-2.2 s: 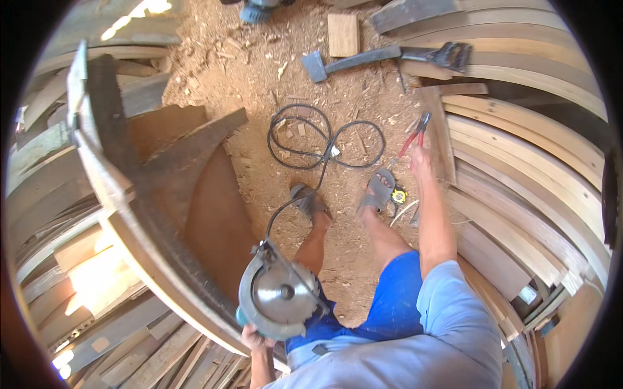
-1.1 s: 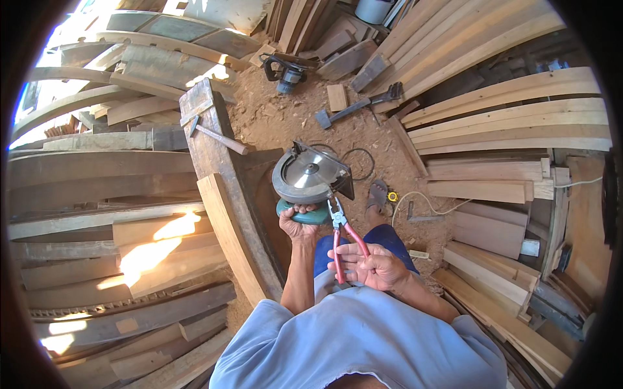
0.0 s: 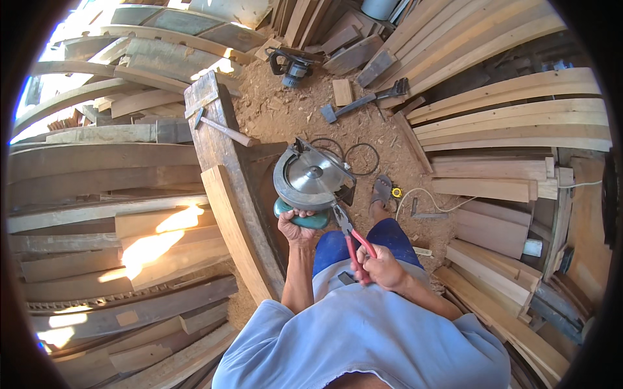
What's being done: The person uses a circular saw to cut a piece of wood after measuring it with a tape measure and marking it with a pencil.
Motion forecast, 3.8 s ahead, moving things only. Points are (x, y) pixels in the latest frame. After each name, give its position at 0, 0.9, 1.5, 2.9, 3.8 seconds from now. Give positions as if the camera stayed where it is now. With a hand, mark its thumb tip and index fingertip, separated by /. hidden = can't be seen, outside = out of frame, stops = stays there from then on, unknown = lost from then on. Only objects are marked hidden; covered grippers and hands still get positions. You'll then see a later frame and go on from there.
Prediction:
green circular saw: (311, 182) (309, 185) (311, 197) (313, 207) (322, 204)
red-handled pliers: (350, 236) (357, 239) (371, 240) (375, 250) (370, 252)
left hand: (290, 213)/(291, 209) (289, 216)/(289, 214) (287, 232)/(288, 220) (288, 241)/(294, 217) (299, 233)/(299, 230)
right hand: (361, 267)/(358, 265) (370, 264)/(364, 259) (391, 259)/(383, 260) (393, 272)/(388, 270) (387, 276)/(381, 276)

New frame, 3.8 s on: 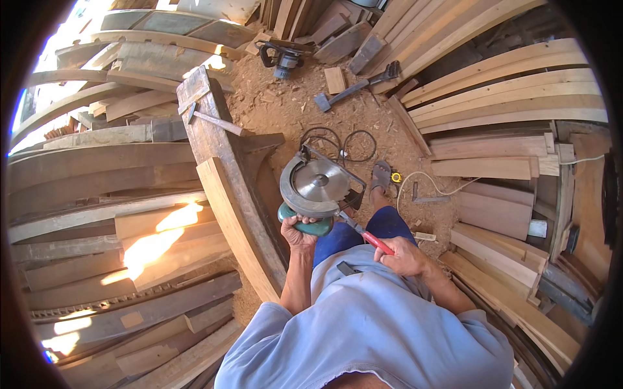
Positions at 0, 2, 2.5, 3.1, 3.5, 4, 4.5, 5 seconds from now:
green circular saw: (317, 188) (319, 183) (320, 184) (320, 183) (318, 182) (321, 206) (320, 225) (314, 223)
red-handled pliers: (367, 234) (365, 231) (366, 231) (367, 232) (363, 231) (324, 180) (220, 143) (208, 129)
left hand: (295, 218)/(295, 215) (301, 208)/(304, 208) (302, 208)/(305, 208) (304, 206)/(305, 208) (302, 205)/(304, 207) (311, 219)/(305, 212) (321, 234)/(313, 231) (307, 220)/(304, 216)
right hand: (386, 259)/(380, 259) (384, 254)/(372, 250) (384, 253)/(376, 251) (380, 256)/(374, 255) (381, 257)/(377, 253) (352, 195)/(358, 195) (236, 147)/(237, 137) (283, 207)/(292, 205)

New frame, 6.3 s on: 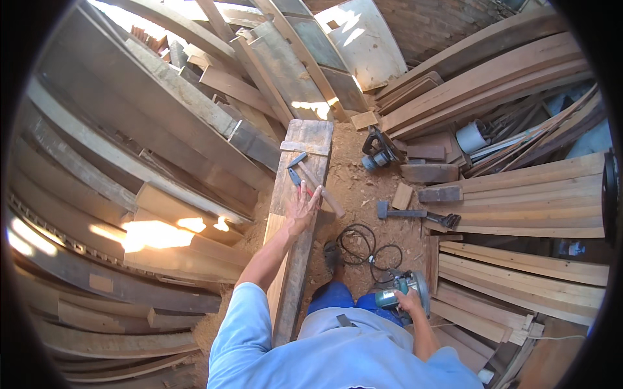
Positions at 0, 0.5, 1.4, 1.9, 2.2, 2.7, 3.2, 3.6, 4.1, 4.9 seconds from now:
green circular saw: (407, 295) (389, 293) (388, 279) (383, 262) (372, 268) (388, 285) (384, 278) (384, 263) (381, 254) (404, 259)
wooden-handled hammer: (316, 184) (309, 173) (307, 163) stops
short reddish wooden board: (450, 237) (450, 237) (450, 237) (450, 237) (450, 237) (447, 242) (425, 245) (399, 211) (379, 235) (392, 199)
left hand: (309, 211)/(318, 187) (306, 194)/(313, 168) (370, 267)/(360, 253) (374, 252)/(372, 254) (372, 263)/(366, 261) (392, 286)/(376, 278) (392, 278)/(374, 268) (385, 249)/(386, 242) (399, 262)/(401, 242) (390, 284)/(387, 273)
right hand: (394, 292)/(400, 294) (382, 297)/(391, 298) (373, 279)/(386, 271) (370, 275)/(368, 260) (432, 261)/(433, 258) (451, 245)/(458, 241) (430, 256)/(433, 255) (412, 251)/(416, 243) (403, 258)/(393, 259) (411, 252)/(413, 252)

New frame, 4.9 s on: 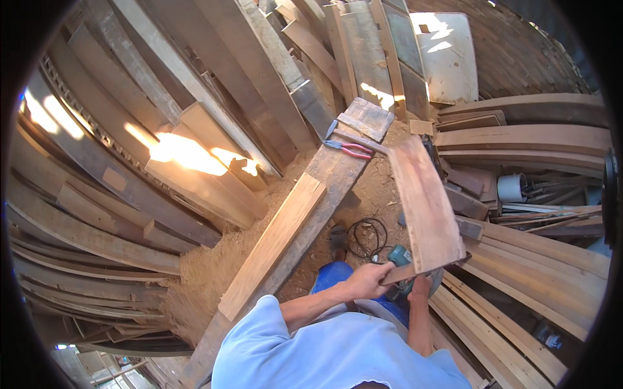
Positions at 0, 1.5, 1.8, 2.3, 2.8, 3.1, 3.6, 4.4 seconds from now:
green circular saw: (409, 269) (303, 193) (301, 191) (300, 185) (305, 193) (303, 192) (298, 205) (287, 215)
short reddish wooden board: (424, 206) (282, 174) (282, 172) (277, 167) (264, 170) stops
left hand: (390, 284)/(391, 272) (316, 238)/(310, 218) (318, 237)/(311, 218) (317, 242)/(313, 229) (306, 199)/(293, 197) (294, 206)/(289, 204) (280, 218)/(284, 220) (273, 224)/(274, 222)
right hand: (418, 265)/(420, 266) (311, 213)/(312, 203) (306, 210)/(308, 203) (305, 201)/(308, 186) (335, 189)/(335, 193) (330, 193)/(327, 197) (378, 238)/(375, 240) (374, 238)/(373, 241)

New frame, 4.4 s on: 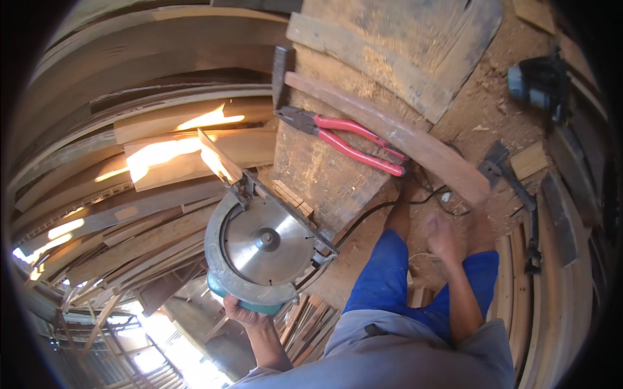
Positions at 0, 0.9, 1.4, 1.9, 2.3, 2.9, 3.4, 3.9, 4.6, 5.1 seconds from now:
red-handled pliers: (339, 135) (344, 166) (315, 349) (302, 346) (295, 354) (319, 338) (300, 354) (305, 343) (339, 297) (342, 299)
left hand: (231, 292)/(236, 280) (259, 264)/(256, 254) (244, 256)/(242, 251) (247, 250)/(244, 239) (245, 255)/(242, 246) (255, 249)/(247, 232) (251, 258)/(247, 251) (250, 254)/(244, 241) (238, 250)/(241, 254) unknown
right hand: (428, 222)/(426, 223) (381, 203)/(389, 192) (352, 365)/(344, 358) (343, 362)/(333, 357) (338, 370)/(326, 359) (352, 348)/(350, 350) (338, 366)/(320, 345) (336, 355)/(325, 342) (363, 314)/(355, 307) (364, 313)/(355, 304)

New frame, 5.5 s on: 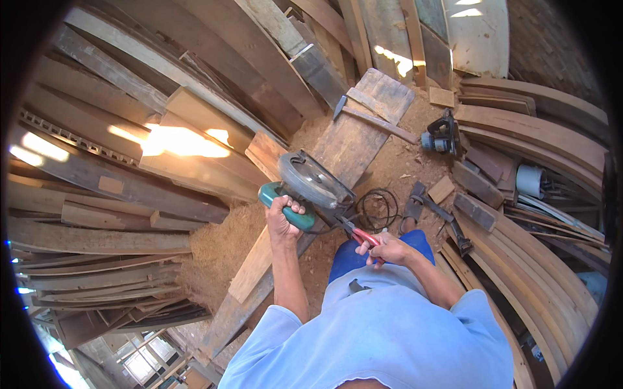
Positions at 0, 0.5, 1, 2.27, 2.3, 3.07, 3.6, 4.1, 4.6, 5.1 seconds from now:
red-handled pliers: (359, 234) (364, 231) (365, 228) (363, 232) (363, 232) (368, 230) (367, 233) (384, 173) (352, 142) (341, 148)
left hand: (285, 197)/(283, 201) (286, 196)/(285, 201) (292, 196)/(289, 199) (296, 196)/(284, 189) (296, 196)/(284, 189) (299, 198)/(286, 192) (300, 199)/(286, 191) (305, 204)/(291, 197) (301, 203)/(290, 198) (279, 228)/(270, 218)
right hand: (371, 256)/(363, 255) (380, 263)/(372, 260) (383, 254)/(378, 255) (382, 259)/(380, 255) (383, 259)/(380, 255) (387, 258)/(384, 257) (385, 259)/(383, 257) (401, 195)/(401, 191) (364, 164)/(364, 154) (307, 224)/(305, 197)

